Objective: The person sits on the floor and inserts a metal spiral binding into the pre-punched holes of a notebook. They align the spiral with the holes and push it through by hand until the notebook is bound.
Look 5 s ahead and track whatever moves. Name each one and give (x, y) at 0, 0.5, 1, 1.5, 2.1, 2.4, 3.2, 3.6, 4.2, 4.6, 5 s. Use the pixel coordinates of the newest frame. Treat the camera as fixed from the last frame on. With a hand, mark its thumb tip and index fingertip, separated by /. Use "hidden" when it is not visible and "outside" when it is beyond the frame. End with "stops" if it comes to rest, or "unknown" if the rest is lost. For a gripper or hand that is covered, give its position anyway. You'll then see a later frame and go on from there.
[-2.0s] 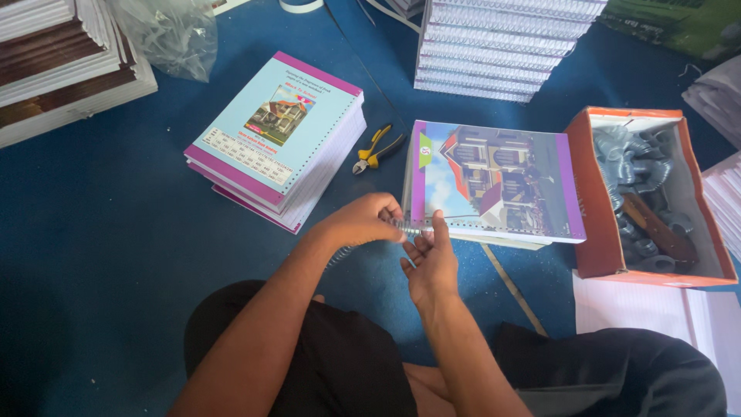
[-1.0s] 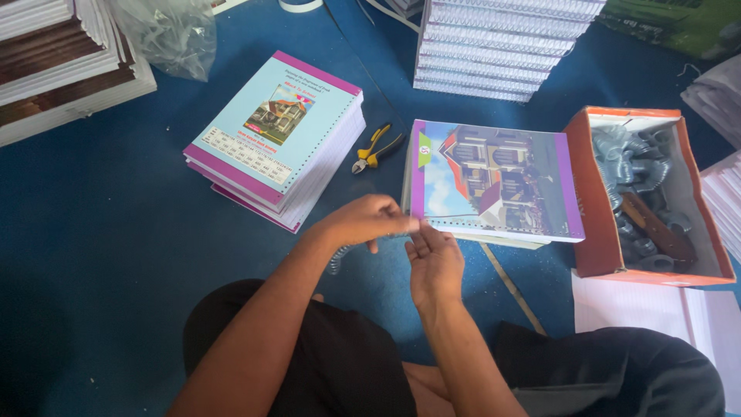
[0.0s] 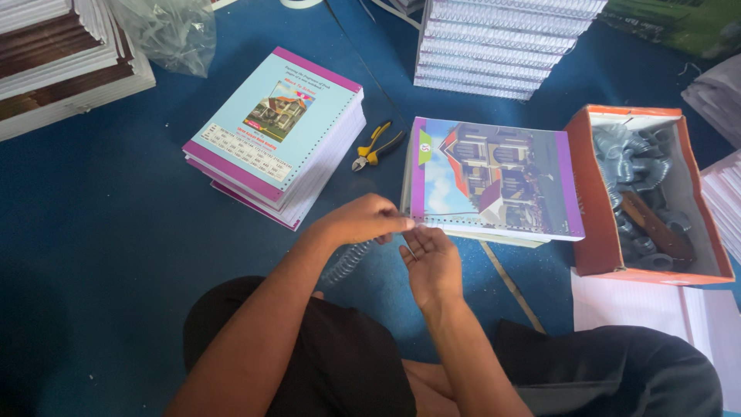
metal spiral binding coil: (366, 247) (365, 247) (383, 245) (383, 235) (380, 232) (378, 232) (377, 234) (389, 230) (375, 245) (373, 246) (386, 240)
left hand: (410, 228)/(399, 229) (398, 246)/(396, 222) (410, 243)/(398, 225) (402, 249)/(397, 220) (406, 248)/(402, 220) (410, 239)/(402, 219) (412, 239)/(404, 222) (412, 231)/(401, 225) stops
right hand: (429, 224)/(419, 221) (429, 218)/(419, 219) (437, 235)/(438, 230) (442, 235)/(443, 234) (447, 221)/(434, 222) (449, 221)/(432, 222) (447, 209)/(426, 222) (434, 218)/(428, 216) (430, 224)/(429, 220) (434, 223)/(432, 220) (438, 224)/(433, 227)

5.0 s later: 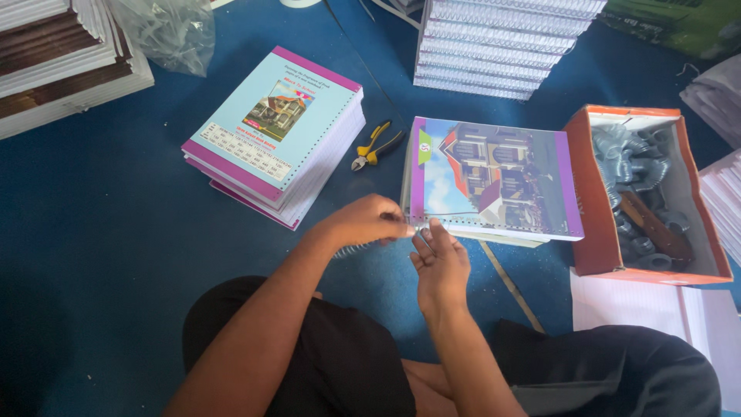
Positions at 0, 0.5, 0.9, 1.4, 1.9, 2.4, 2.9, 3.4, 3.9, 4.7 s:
metal spiral binding coil: (387, 240) (402, 227) (394, 223) (390, 232) (384, 230) (398, 227) (393, 227) stops
left hand: (411, 231)/(400, 231) (410, 233)/(402, 221) (402, 242)/(402, 215) (410, 232)/(404, 225) (407, 235)/(402, 224) (408, 245)/(402, 220) (407, 246)/(405, 224) (407, 243)/(402, 221) (409, 212)/(398, 227) (403, 244)/(401, 220)
right hand: (438, 224)/(433, 228) (451, 235)/(451, 234) (454, 224)/(441, 229) (453, 222)/(436, 228) (454, 214)/(434, 228) (440, 219)/(433, 224) (435, 220)/(428, 222) (436, 216)/(428, 220) (452, 237)/(447, 231) (461, 216)/(442, 230)

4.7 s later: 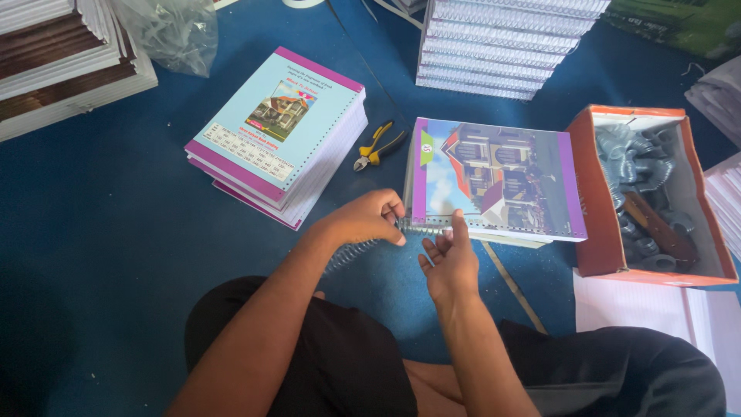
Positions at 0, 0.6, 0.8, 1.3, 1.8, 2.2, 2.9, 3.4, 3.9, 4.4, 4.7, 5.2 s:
left hand: (403, 243)/(402, 219) (408, 238)/(403, 224) (410, 226)/(404, 231) (412, 219)/(401, 228) (413, 218)/(399, 233) (412, 228)/(403, 225) (409, 237)/(401, 221) (412, 210)/(400, 230) (412, 218)/(403, 230) (414, 219)/(403, 230) (411, 235)/(405, 223) (406, 212)/(397, 230)
right hand: (463, 215)/(443, 229) (450, 216)/(434, 221) (438, 221)/(432, 214) (439, 220)/(432, 215) (455, 225)/(446, 225) (461, 235)/(458, 230) (472, 220)/(453, 226) (446, 221)/(443, 212) (440, 224)/(436, 215) (441, 221)/(434, 213) (441, 212)/(431, 219) (473, 236)/(463, 228)

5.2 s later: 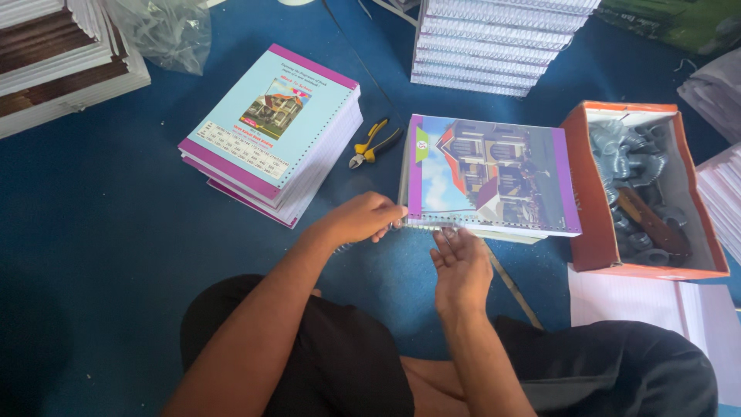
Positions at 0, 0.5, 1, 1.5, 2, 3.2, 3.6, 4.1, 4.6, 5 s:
left hand: (404, 210)/(395, 229) (404, 204)/(395, 222) (410, 212)/(401, 225) (412, 215)/(408, 220) (406, 214)/(393, 230) (408, 223)/(397, 225) (402, 230)/(393, 229) (399, 231)/(394, 221) (395, 237)/(393, 219) (394, 241)/(395, 216)
right hand: (470, 234)/(460, 226) (470, 228)/(462, 227) (469, 222)/(455, 219) (465, 216)/(446, 224) (445, 224)/(438, 216) (437, 217)/(430, 210) (442, 217)/(430, 211) (453, 217)/(442, 219) (467, 229)/(462, 232) (473, 222)/(451, 226)

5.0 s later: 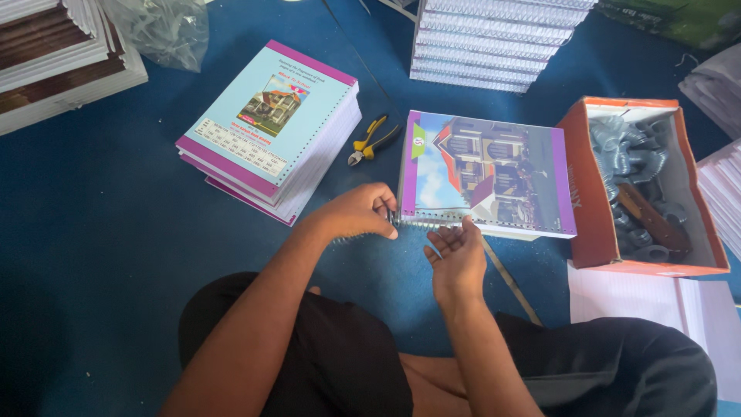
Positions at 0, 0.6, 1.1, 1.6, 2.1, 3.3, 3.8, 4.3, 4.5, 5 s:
left hand: (393, 239)/(394, 213) (395, 235)/(393, 218) (400, 228)/(393, 223) (400, 237)/(394, 217) (400, 234)/(392, 216) (386, 200)/(385, 210) (401, 206)/(392, 219) (399, 241)/(394, 220) (397, 242)/(395, 216) (401, 225)/(392, 228)
right hand: (473, 219)/(450, 224) (472, 212)/(446, 226) (475, 209)/(443, 218) (453, 209)/(438, 216) (444, 211)/(435, 214) (469, 231)/(463, 227) (474, 230)/(471, 229) (472, 215)/(458, 228) (474, 213)/(458, 228) (470, 213)/(447, 219)

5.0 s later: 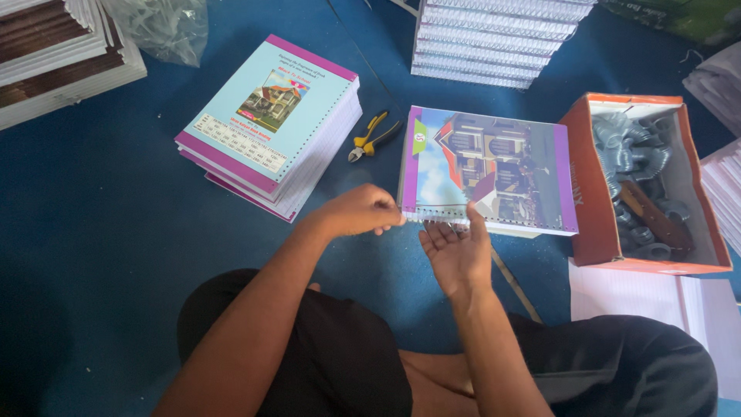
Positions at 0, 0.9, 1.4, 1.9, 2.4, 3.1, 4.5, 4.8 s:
left hand: (403, 221)/(393, 224) (406, 227)/(393, 212) (409, 216)/(394, 216) (407, 208)/(391, 222) (404, 217)/(391, 227) (398, 236)/(392, 216) (405, 209)/(390, 223) (403, 232)/(392, 212)
right hand: (472, 209)/(448, 215) (446, 208)/(435, 210) (445, 213)/(439, 209) (447, 214)/(441, 208) (458, 208)/(442, 207) (485, 215)/(464, 210) (445, 218)/(441, 207) (447, 208)/(437, 212)

